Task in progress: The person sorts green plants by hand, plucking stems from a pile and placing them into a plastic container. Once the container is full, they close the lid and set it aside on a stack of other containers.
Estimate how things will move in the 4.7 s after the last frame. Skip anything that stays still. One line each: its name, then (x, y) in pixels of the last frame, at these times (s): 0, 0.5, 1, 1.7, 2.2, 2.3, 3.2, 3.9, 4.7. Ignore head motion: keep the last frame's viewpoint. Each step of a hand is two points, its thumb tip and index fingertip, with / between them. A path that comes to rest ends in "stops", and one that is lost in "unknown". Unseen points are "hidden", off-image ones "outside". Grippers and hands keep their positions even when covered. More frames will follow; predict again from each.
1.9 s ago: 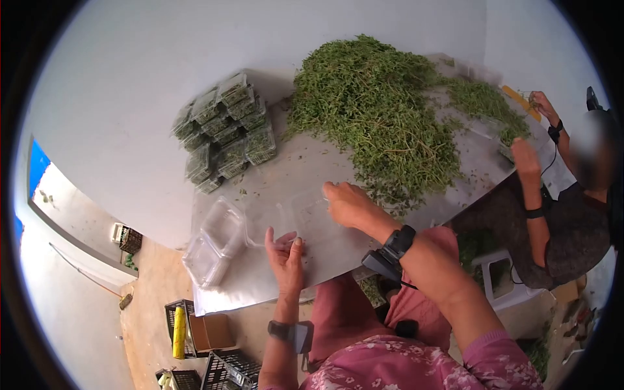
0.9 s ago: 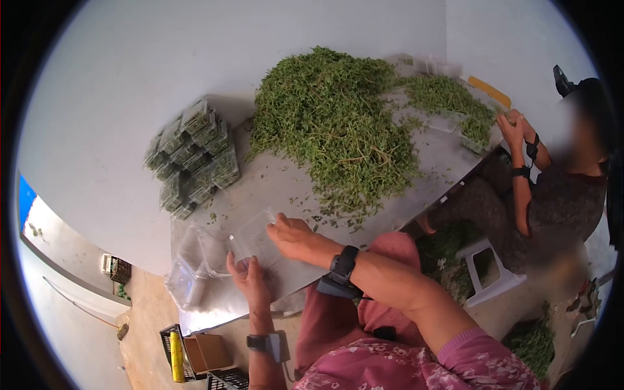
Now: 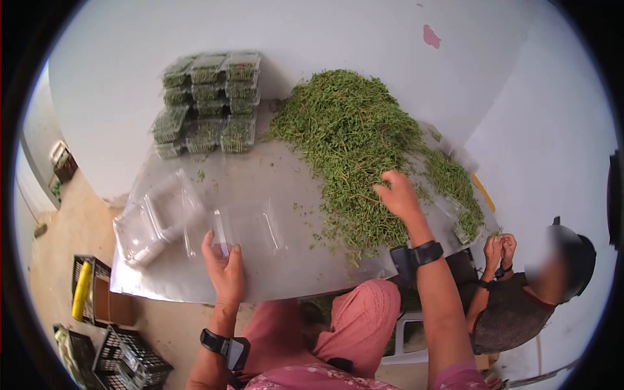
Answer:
clear plastic clamshell container: (237, 230) (237, 229) (238, 230) (234, 227) (253, 222) stops
long pale plant stem: hidden hidden (380, 215) (365, 245) (369, 244) (371, 241) (285, 215) (277, 228) (300, 219)
left hand: (235, 250)/(214, 232) (236, 248)/(213, 231) (235, 248)/(213, 231) (230, 244)/(210, 231) (236, 246)/(214, 232) (235, 247)/(213, 232) (252, 237)/(251, 221) (272, 226)/(267, 233) (251, 207)/(253, 211)
right hand: (376, 187)/(384, 177) (379, 204)/(381, 187) (396, 193)/(390, 181) (376, 214)/(376, 210) (373, 232)/(383, 232) (377, 227)/(386, 228) (295, 219)/(298, 215) (289, 230)/(288, 228) (301, 200)/(296, 203)

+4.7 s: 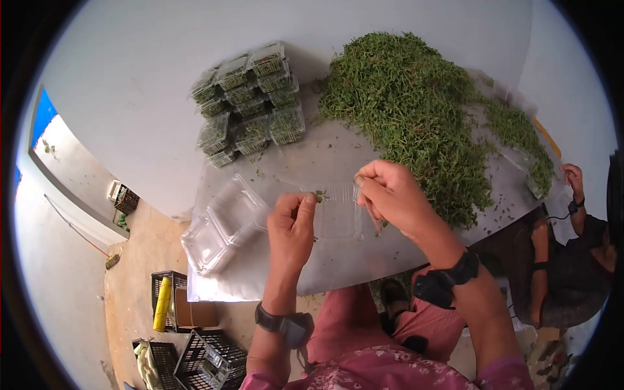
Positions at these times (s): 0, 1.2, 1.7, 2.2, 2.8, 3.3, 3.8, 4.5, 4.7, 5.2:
long pale plant stem: (365, 200) (349, 218) (349, 218) hidden hidden hidden hidden hidden hidden hidden
thin leafy green sprig: hidden hidden hidden (414, 166) (391, 184) (384, 192) (381, 189) (378, 204) (354, 204) (343, 209)
left hand: (310, 198)/(313, 201) (411, 226)/(415, 203) (407, 224)/(410, 208) (385, 188)/(378, 169) (375, 188)/(381, 190) (378, 196)/(384, 200) (375, 194)/(382, 203) (364, 218)/(367, 229) (335, 203)/(340, 203) (332, 207)/(339, 212)
right hand: (361, 181)/(356, 185) (426, 172)/(436, 171) (426, 177)/(428, 171) (425, 165)/(426, 163) (418, 178)/(414, 171) (390, 189)/(389, 184) (386, 183)/(387, 188) (373, 172)/(368, 182) (356, 182)/(352, 188) (343, 209)/(346, 210)

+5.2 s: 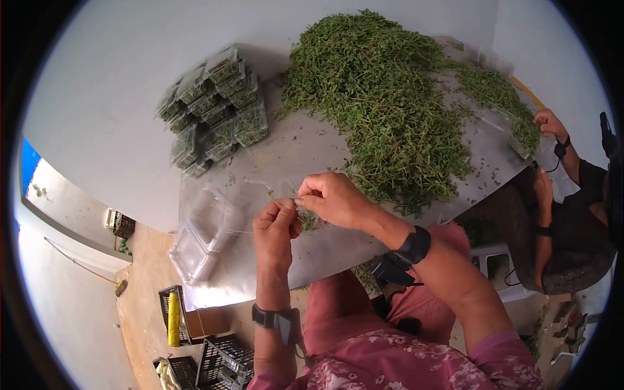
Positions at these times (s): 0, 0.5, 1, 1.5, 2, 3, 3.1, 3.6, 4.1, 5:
thin leafy green sprig: (296, 203) (279, 204) (316, 210) (319, 215) (312, 215) hidden hidden hidden hidden hidden
long green stem with few leaves: hidden hidden hidden hidden hidden hidden hidden (400, 139) (359, 164) (331, 171)
left hand: (289, 201)/(297, 206) (278, 195)/(270, 188) (310, 209)/(307, 204) (313, 216)/(314, 213) (281, 197)/(283, 191) (309, 208)/(309, 198) (314, 211)/(314, 205) (318, 212)/(316, 209) (344, 194)/(344, 188) (304, 184)/(313, 187)
right hand: (299, 202)/(304, 202) (306, 192)/(310, 189) (349, 193)/(350, 190) (356, 187)/(356, 184) (321, 184)/(322, 189) (400, 131)/(401, 134) (411, 136)/(412, 137) (403, 140)/(407, 140) (369, 134)/(372, 137) (340, 154)/(341, 156)

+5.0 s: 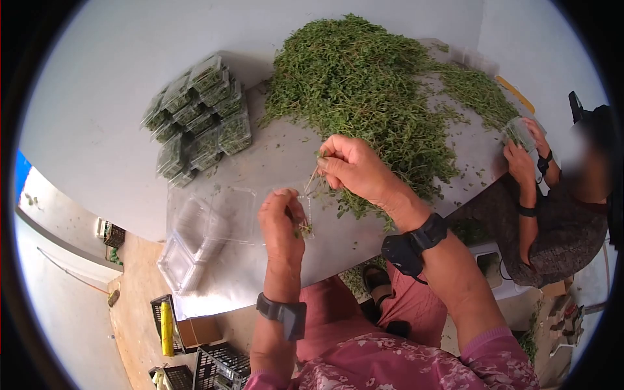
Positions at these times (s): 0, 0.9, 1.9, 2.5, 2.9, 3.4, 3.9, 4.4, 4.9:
long green stem with few leaves: (312, 179) (296, 202) (298, 214) hidden hidden hidden hidden hidden hidden
bunch of leafy green sprigs: hidden hidden hidden hidden (342, 193) (342, 182) (337, 164) (336, 174) (332, 174)
left hand: (285, 193)/(294, 195) (260, 206)/(265, 205) (278, 212)/(277, 201) (293, 211)/(290, 210) (295, 213)/(287, 209) (299, 215)/(294, 210) (324, 201)/(317, 181) (330, 197)/(321, 179) (329, 199)/(330, 204)
right hand: (319, 163)/(320, 165) (296, 187)/(298, 189) (319, 154)/(321, 155) (360, 159)/(371, 158) (347, 189)/(353, 181) (348, 178)/(358, 173) (343, 145)/(349, 152) (336, 149)/(339, 153) (332, 154)/(340, 159)

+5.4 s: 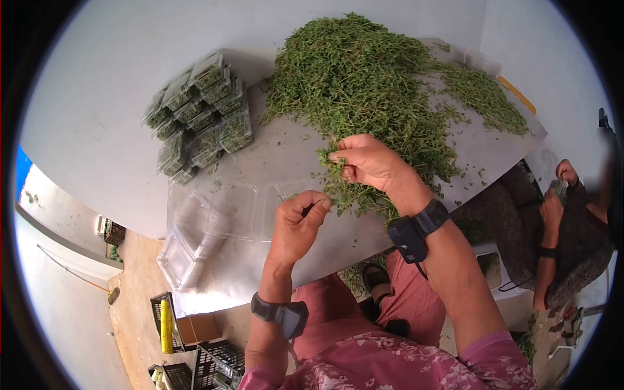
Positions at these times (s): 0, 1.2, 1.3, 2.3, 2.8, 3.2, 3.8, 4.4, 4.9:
bunch of leafy green sprigs: (331, 175) (328, 178) (327, 175) (288, 216) (294, 217) (294, 217) hidden hidden hidden
left hand: (326, 201)/(329, 207) (326, 198)/(330, 204) (333, 207)/(335, 211) (261, 198)/(263, 203) (279, 209)/(273, 203) (293, 219)/(289, 208) (299, 214)/(291, 211) (298, 207)/(293, 199) (321, 197)/(315, 187)
right hand: (329, 155)/(338, 157) (322, 163)/(330, 167) (322, 160)/(330, 164) (289, 191)/(295, 187) (318, 160)/(319, 160) (348, 152)/(353, 152) (371, 188)/(373, 175) (359, 162)/(360, 153) (354, 160)/(354, 151)

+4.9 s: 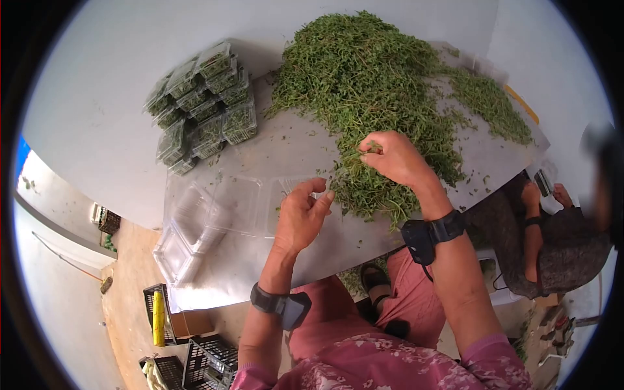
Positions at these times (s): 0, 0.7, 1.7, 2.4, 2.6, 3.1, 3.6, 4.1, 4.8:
bunch of leafy green sprigs: (363, 161) (341, 171) (329, 169) (324, 174) (315, 176) (301, 204) (311, 207) (300, 205) (303, 210)
left hand: (329, 195)/(323, 184) (341, 188)/(339, 197) (321, 180)/(325, 192) (335, 182)/(340, 176) (318, 182)/(326, 184) (299, 204)/(289, 198) (311, 206)/(309, 197) (287, 186)/(286, 194) (295, 193)/(290, 193)
right hand: (365, 159)/(365, 150) (346, 164)/(345, 159) (344, 165)/(342, 162) (332, 177)/(327, 171) (331, 177)/(324, 170) (331, 177)/(328, 174) (340, 170)/(338, 168) (338, 176)/(338, 172) (332, 182)/(330, 178)

